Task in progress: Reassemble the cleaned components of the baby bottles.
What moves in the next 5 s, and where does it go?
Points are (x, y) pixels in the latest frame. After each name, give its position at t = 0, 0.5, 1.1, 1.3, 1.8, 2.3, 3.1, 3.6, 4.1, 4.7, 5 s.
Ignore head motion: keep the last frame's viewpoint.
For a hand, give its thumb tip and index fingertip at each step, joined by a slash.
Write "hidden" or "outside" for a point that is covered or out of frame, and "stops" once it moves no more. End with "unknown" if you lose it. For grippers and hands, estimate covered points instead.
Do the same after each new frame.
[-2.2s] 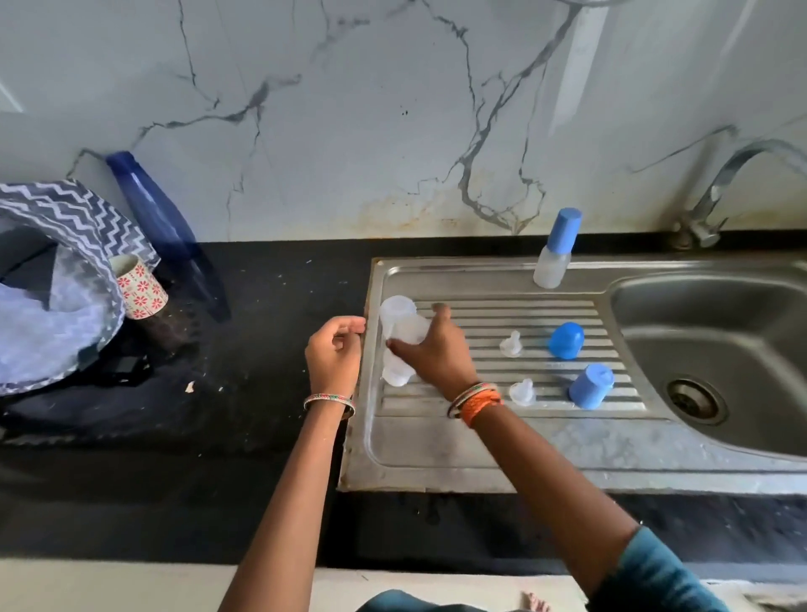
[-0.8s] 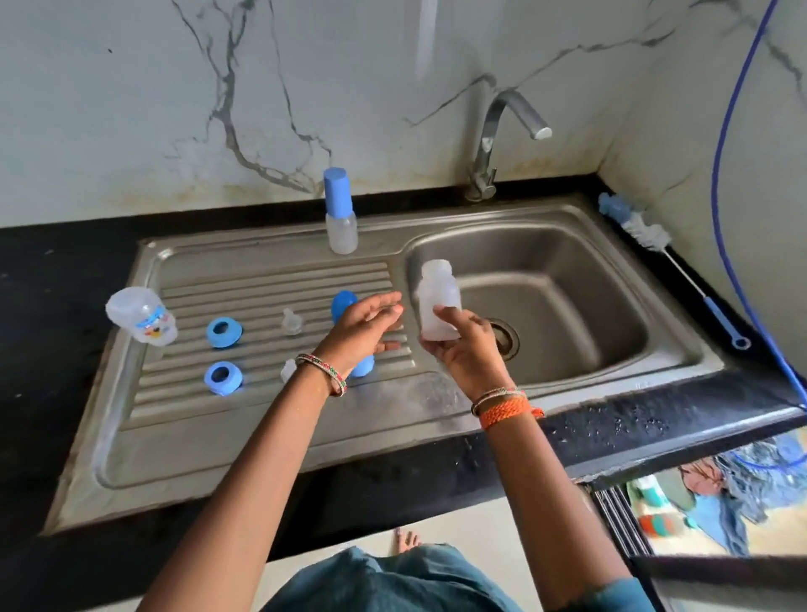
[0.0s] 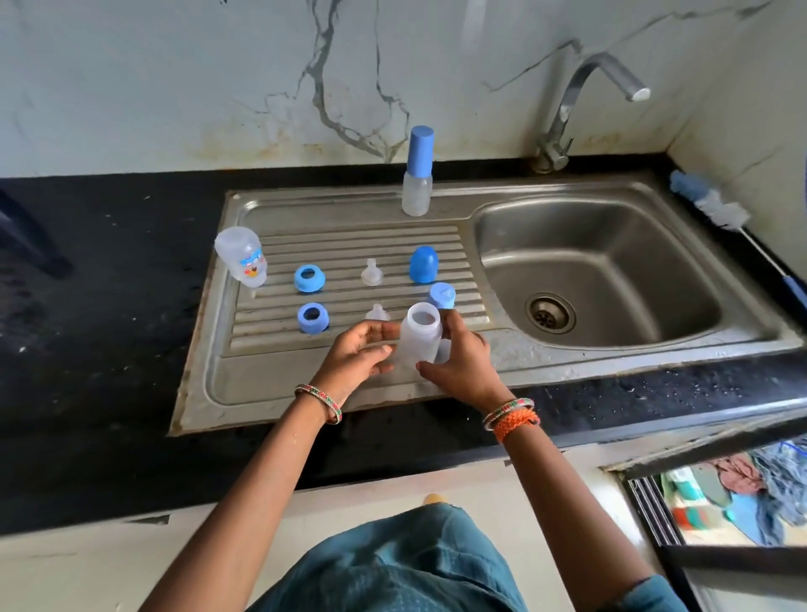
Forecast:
periwinkle screw ring: (313, 317) (310, 318) (474, 213) (551, 231) (446, 217) (318, 257) (458, 225) (466, 232) (434, 216) (409, 216) (422, 211)
clear silicone nipple: (377, 314) (377, 314) (377, 314) (377, 314) (377, 314) (376, 318) (574, 206) (554, 250) (455, 204) (413, 215) (421, 211)
left hand: (387, 348)/(398, 330) (265, 321)/(271, 301) (341, 242)/(351, 231) (413, 227)/(428, 218) (412, 220)/(447, 229) (303, 248)/(317, 253) (446, 213)/(464, 216) (452, 221)/(469, 224) (416, 208)/(437, 204) (401, 224)/(411, 208) (401, 196)/(426, 197)
right hand: (415, 368)/(433, 316) (309, 299)/(314, 267) (455, 212)/(437, 212) (530, 230)/(558, 231) (431, 220)/(458, 207) (371, 310)/(375, 288) (579, 225)/(581, 233) (560, 241)/(561, 254) (452, 203)/(458, 174) (436, 213)/(415, 196) (420, 204)/(425, 199)

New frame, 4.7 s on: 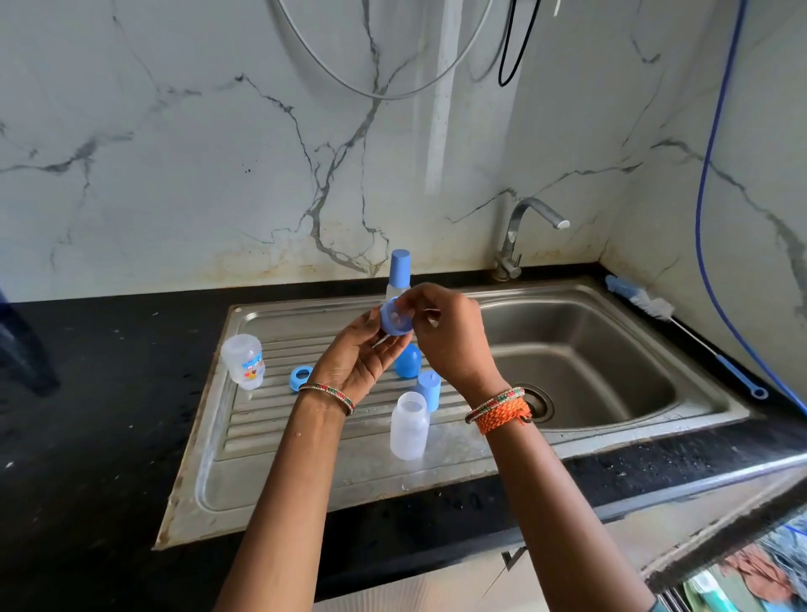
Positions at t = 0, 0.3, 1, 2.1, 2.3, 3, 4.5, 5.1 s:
periwinkle screw ring: (396, 317) (405, 313) (383, 293) (380, 291) (371, 289) (365, 289) (365, 286) (346, 277)
clear silicone nipple: (398, 315) (405, 313) (383, 293) (380, 291) (371, 292) hidden (363, 285) (369, 279)
left hand: (391, 321)/(397, 310) (389, 302)/(408, 301) (381, 297)/(380, 288) (373, 288)/(369, 290) (362, 291)/(358, 294) (359, 281)/(358, 284) (358, 280)/(356, 267) (331, 287)/(342, 262)
right hand: (417, 313)/(400, 301) (404, 307)/(408, 303) (381, 302)/(384, 293) (389, 296)/(380, 301) (379, 292)/(375, 295) (368, 281)/(368, 285) (370, 286)/(365, 274) (340, 283)/(350, 272)

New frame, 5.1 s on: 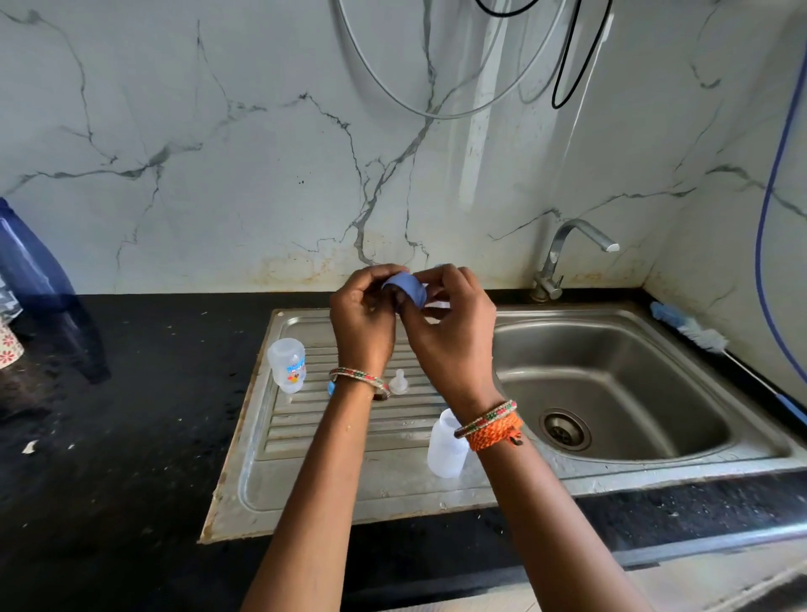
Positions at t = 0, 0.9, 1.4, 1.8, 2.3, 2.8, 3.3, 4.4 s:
plain frosted baby bottle: (446, 445) (446, 445) (449, 445) (450, 448) (450, 450) (450, 449) (452, 450) (442, 373)
periwinkle screw ring: (406, 289) (430, 331) (457, 413) (455, 425) (456, 425) (455, 423) (455, 422) (444, 340)
clear silicone nipple: (430, 293) (452, 322) (464, 401) (462, 402) (460, 405) (459, 407) (460, 408) (449, 322)
tall periwinkle bottle cap: (469, 404) (469, 404) hidden hidden hidden hidden hidden (502, 365)
left hand: (387, 298)/(403, 274) (430, 318)/(439, 309) (458, 458)/(448, 413) (459, 454)/(455, 418) (460, 455)/(449, 420) (459, 456)/(448, 419) (463, 456)/(452, 418) (451, 363)/(438, 350)
right hand: (401, 295)/(411, 285) (432, 323)/(432, 306) (460, 421)/(441, 404) (433, 414)/(458, 395) (434, 413)/(448, 347) (457, 433)/(430, 369) (454, 439)/(460, 410) (494, 366)/(498, 350)

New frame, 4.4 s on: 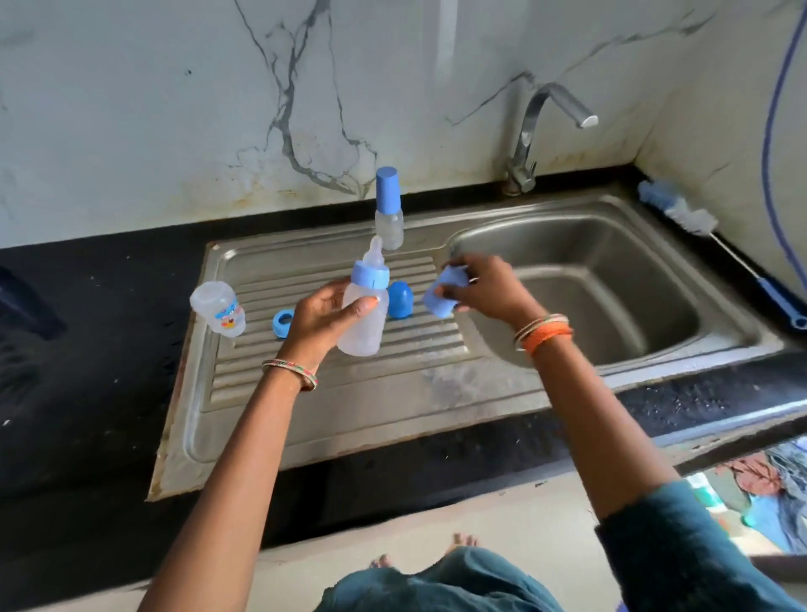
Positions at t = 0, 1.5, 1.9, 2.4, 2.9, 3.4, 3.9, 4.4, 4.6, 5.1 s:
plain frosted baby bottle: (363, 317) (569, 243) (511, 255) (354, 230) (325, 233) (323, 235) (327, 237) stops
periwinkle screw ring: (371, 274) (582, 193) (528, 209) (354, 203) (324, 213) (322, 213) (325, 214) stops
tall periwinkle bottle cap: (445, 291) (617, 152) (557, 179) (355, 181) (323, 194) stops
baby bottle with cartoon print: (218, 309) (218, 309) (218, 309) (218, 309) (218, 309) (218, 309) (218, 309) (271, 248) (405, 245) (524, 254)
left hand: (378, 301)/(368, 284) (547, 198)/(547, 215) (514, 199)/(500, 221) (288, 258)/(301, 249) (242, 234)/(254, 229) (200, 241)/(197, 220) (168, 258)/(170, 237) (190, 254)/(193, 242) (313, 254)/(319, 244) (415, 277)/(431, 266)
right hand: (438, 291)/(445, 271) (606, 150)/(609, 146) (535, 211)/(543, 173) (355, 213)/(352, 158) (327, 220)/(323, 176) (326, 231)/(324, 174) (247, 228)/(263, 179) (248, 250)/(252, 211) (394, 236)/(391, 223) (515, 256)/(527, 256)

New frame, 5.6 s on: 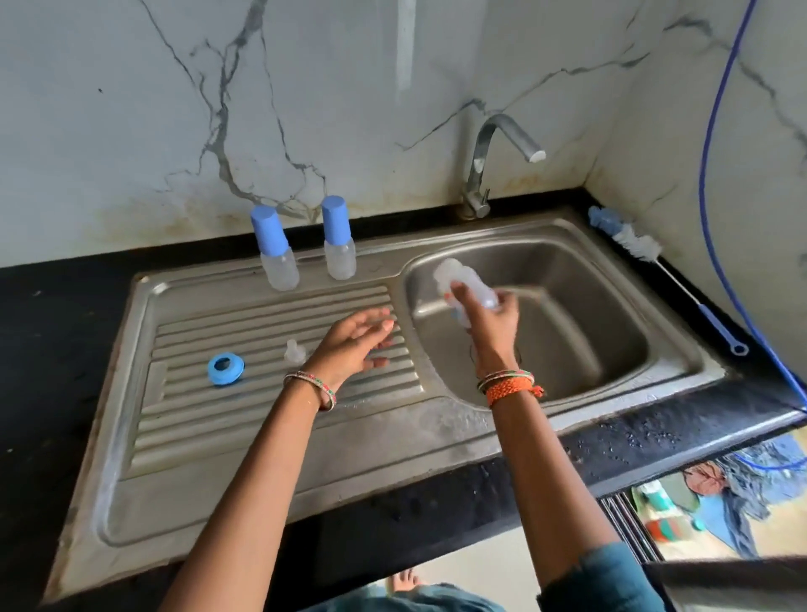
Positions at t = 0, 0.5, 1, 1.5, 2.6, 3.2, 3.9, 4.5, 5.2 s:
baby bottle with cartoon print: (464, 289) (348, 410) (342, 423) stops
sky-blue screw ring: (226, 368) (226, 368) (226, 368) (208, 342) (338, 293) (222, 326) (393, 287) (360, 255) (300, 234)
clear silicone nipple: (294, 352) (294, 352) (294, 352) hidden hidden (292, 355) (506, 259) (402, 210) (317, 222)
left hand: (388, 324)/(396, 310) (333, 431)/(328, 400) (212, 404)/(214, 388) (159, 375)/(167, 359) (316, 292)/(344, 294) (215, 320)/(210, 312) (389, 280)/(395, 274) (354, 246)/(367, 243) (297, 231)/(304, 211)
right hand: (453, 280)/(477, 292) (338, 444)/(344, 391) (336, 336)/(318, 300) (206, 353)/(193, 335) (348, 296)/(351, 290) (292, 348)/(283, 341) (509, 253)/(509, 253) (402, 225)/(403, 219) (325, 237)/(314, 210)

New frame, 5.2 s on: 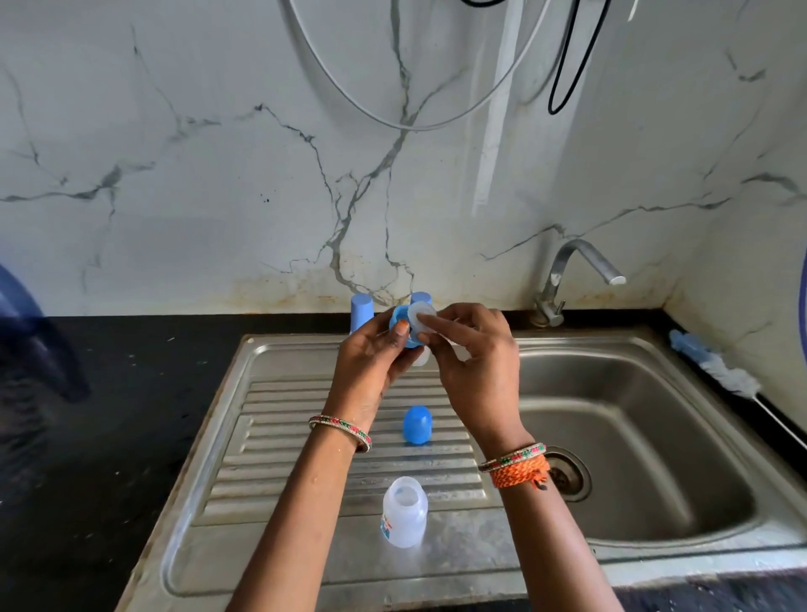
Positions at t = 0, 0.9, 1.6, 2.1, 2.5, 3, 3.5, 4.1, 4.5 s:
sky-blue screw ring: (405, 326) (392, 329) (407, 328) (413, 336) (396, 331) (392, 317) (387, 323) (399, 314) (391, 317)
clear silicone nipple: (421, 318) (396, 328) (407, 329) (413, 337) (412, 329) (420, 310) (414, 313) (420, 309) (421, 310)
left hand: (406, 324)/(412, 307) (385, 332)/(396, 323) (398, 320)/(407, 313) (408, 327)/(411, 318) (390, 330)/(401, 310) (413, 332)/(408, 289) (403, 327)/(405, 293) (419, 328)/(400, 292) (406, 321)/(398, 289)
right hand: (427, 331)/(423, 309) (401, 339)/(388, 326) (415, 325)/(414, 321) (418, 334)/(413, 326) (427, 321)/(418, 300) (427, 303)/(432, 314) (413, 311)/(418, 299) (425, 305)/(422, 298) (412, 313)/(413, 297)

